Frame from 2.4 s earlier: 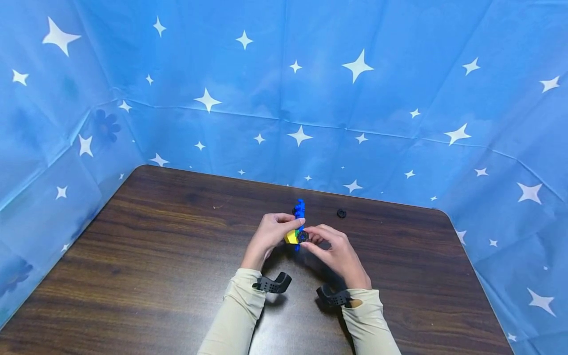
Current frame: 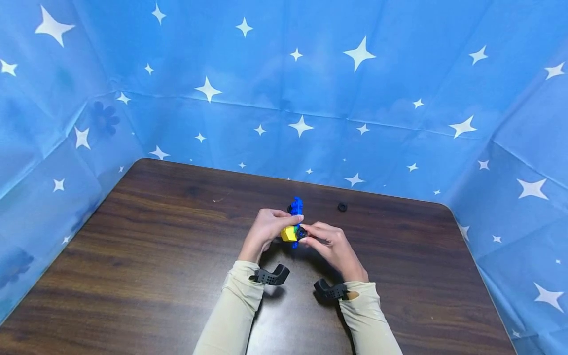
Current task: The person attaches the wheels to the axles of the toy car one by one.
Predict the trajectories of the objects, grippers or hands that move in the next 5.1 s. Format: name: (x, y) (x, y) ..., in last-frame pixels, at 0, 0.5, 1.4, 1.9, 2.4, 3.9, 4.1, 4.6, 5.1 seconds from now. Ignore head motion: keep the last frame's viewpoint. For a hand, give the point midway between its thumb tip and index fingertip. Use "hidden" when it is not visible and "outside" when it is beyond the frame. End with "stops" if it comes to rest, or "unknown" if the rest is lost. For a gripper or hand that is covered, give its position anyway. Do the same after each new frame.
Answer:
small black toy wheel: (302, 234) (299, 237) (294, 235) (290, 234) (290, 234) (288, 239) stops
right hand: (294, 229) (292, 232) (289, 232) (284, 232) (285, 230) (339, 209) (338, 208) (335, 206) (333, 206)

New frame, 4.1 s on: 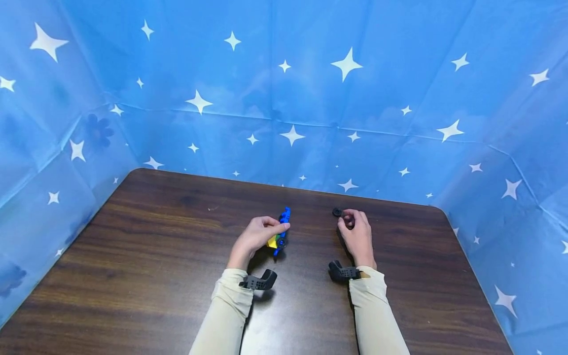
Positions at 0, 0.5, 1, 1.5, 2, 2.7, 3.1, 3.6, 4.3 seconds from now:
small black toy wheel: (337, 212) (337, 211) (337, 212) (337, 212) (337, 213) (337, 213) (337, 214) (336, 218) (319, 216)
right hand: (332, 212) (329, 210) (327, 210) (327, 211) (327, 211) (328, 211) (328, 211) (326, 215) (311, 215)

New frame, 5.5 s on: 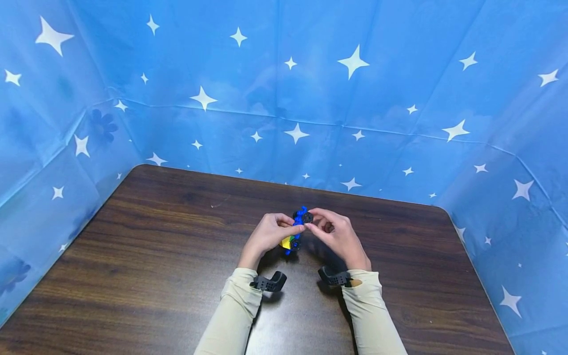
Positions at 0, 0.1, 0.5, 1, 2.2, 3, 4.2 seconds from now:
right hand: (301, 216) (301, 216) (300, 216) (299, 217) (303, 210) (300, 215) (320, 211)

